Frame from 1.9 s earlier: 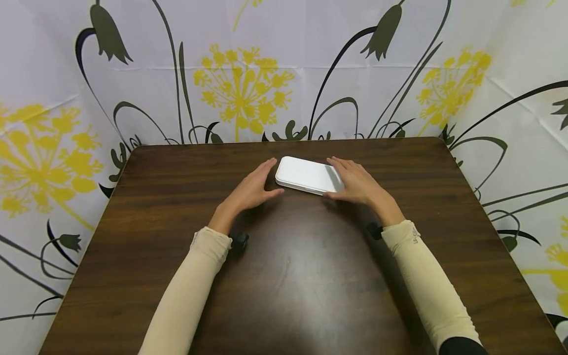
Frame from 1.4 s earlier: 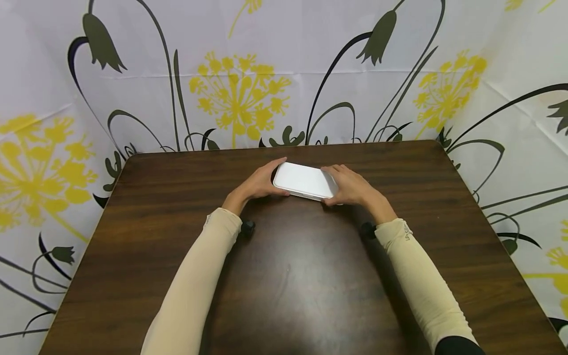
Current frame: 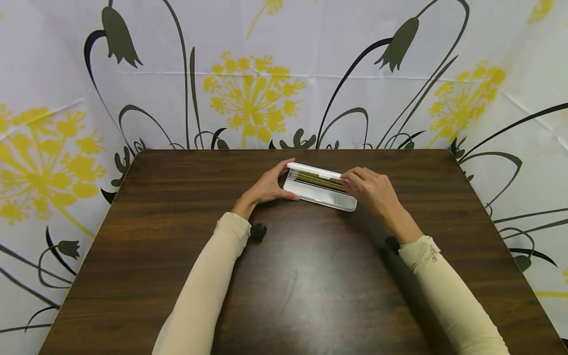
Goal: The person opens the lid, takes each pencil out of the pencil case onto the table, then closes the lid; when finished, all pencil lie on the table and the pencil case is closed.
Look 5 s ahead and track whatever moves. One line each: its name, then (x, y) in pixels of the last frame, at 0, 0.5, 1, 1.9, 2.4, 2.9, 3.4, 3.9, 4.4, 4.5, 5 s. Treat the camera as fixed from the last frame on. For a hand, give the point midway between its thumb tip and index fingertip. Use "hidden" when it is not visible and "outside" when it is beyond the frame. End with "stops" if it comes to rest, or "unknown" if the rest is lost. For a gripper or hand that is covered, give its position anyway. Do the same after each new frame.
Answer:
white hinged pencil case: (321, 185) (324, 175) stops
yellow pencil: hidden hidden hidden hidden hidden hidden (325, 180) (323, 220) (323, 232) (324, 235) (328, 241)
right hand: (331, 179) (338, 149) (340, 153) (326, 185) (325, 185) (324, 185) (330, 189) (332, 222) (332, 235) (332, 237) (331, 241)

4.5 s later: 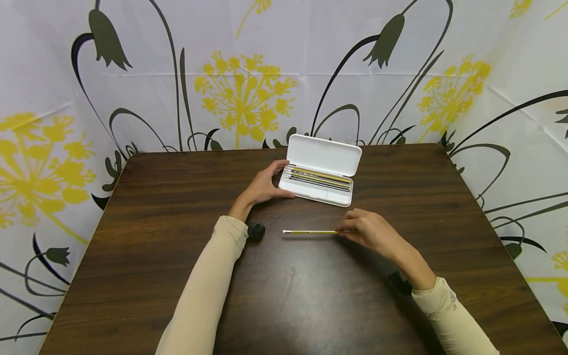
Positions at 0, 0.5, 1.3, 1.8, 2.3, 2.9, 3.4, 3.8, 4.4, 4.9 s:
yellow pencil: hidden hidden hidden hidden hidden (321, 179) (323, 179) (325, 200) (325, 225) (327, 231)
right hand: (327, 233) (327, 237) (319, 180) (317, 183) (316, 186) (319, 183) (326, 186) (332, 203) (330, 227) (329, 231)

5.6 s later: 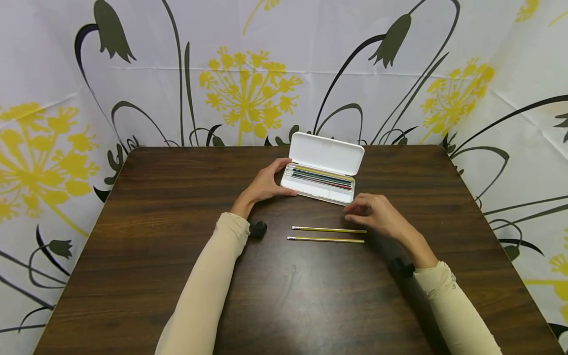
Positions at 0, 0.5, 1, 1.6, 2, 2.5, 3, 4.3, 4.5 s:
black pencil: hidden hidden hidden hidden hidden (325, 181) (325, 180) (325, 220) (326, 223)
right hand: (334, 215) (333, 180) (330, 179) (326, 183) (327, 184) (330, 185) (336, 188) (339, 222) (340, 224)

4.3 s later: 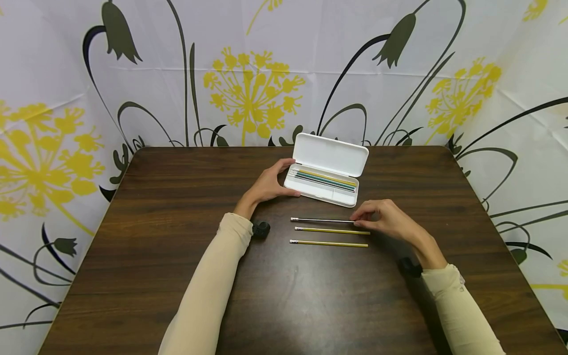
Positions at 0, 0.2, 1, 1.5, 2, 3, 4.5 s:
right hand: (343, 222) (343, 224) (343, 225) (342, 194) (330, 182) (328, 183) (338, 184)

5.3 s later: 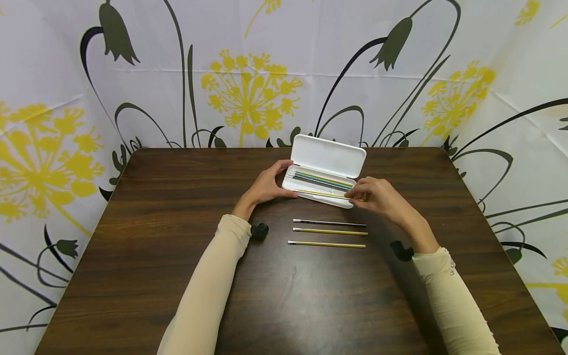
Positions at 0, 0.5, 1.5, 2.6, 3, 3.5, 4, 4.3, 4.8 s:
yellow pencil: (329, 196) (328, 214) stops
teal green pencil: hidden hidden hidden (323, 179) (323, 179) (324, 182) (324, 202) (328, 209) (330, 225)
right hand: (336, 200) (335, 217) (337, 189) (331, 186) (332, 185) (335, 191) (344, 207) (347, 215) (345, 227)

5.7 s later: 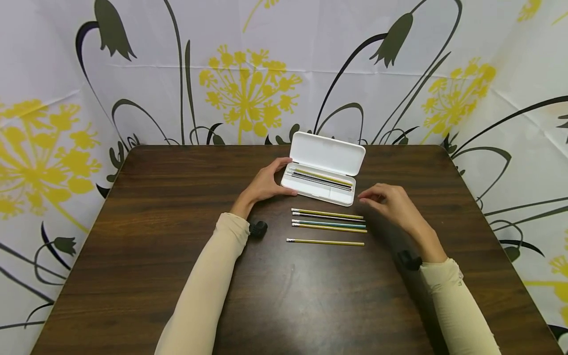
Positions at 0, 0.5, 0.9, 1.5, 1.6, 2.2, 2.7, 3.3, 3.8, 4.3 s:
yellow pencil: (324, 177) (324, 177) (324, 177) (323, 176) (323, 176) (324, 172) (324, 199) (329, 232) stops
right hand: (349, 201) (337, 173) (332, 178) (327, 184) (327, 184) (333, 180) (337, 203) (343, 233) (341, 234) (342, 181)

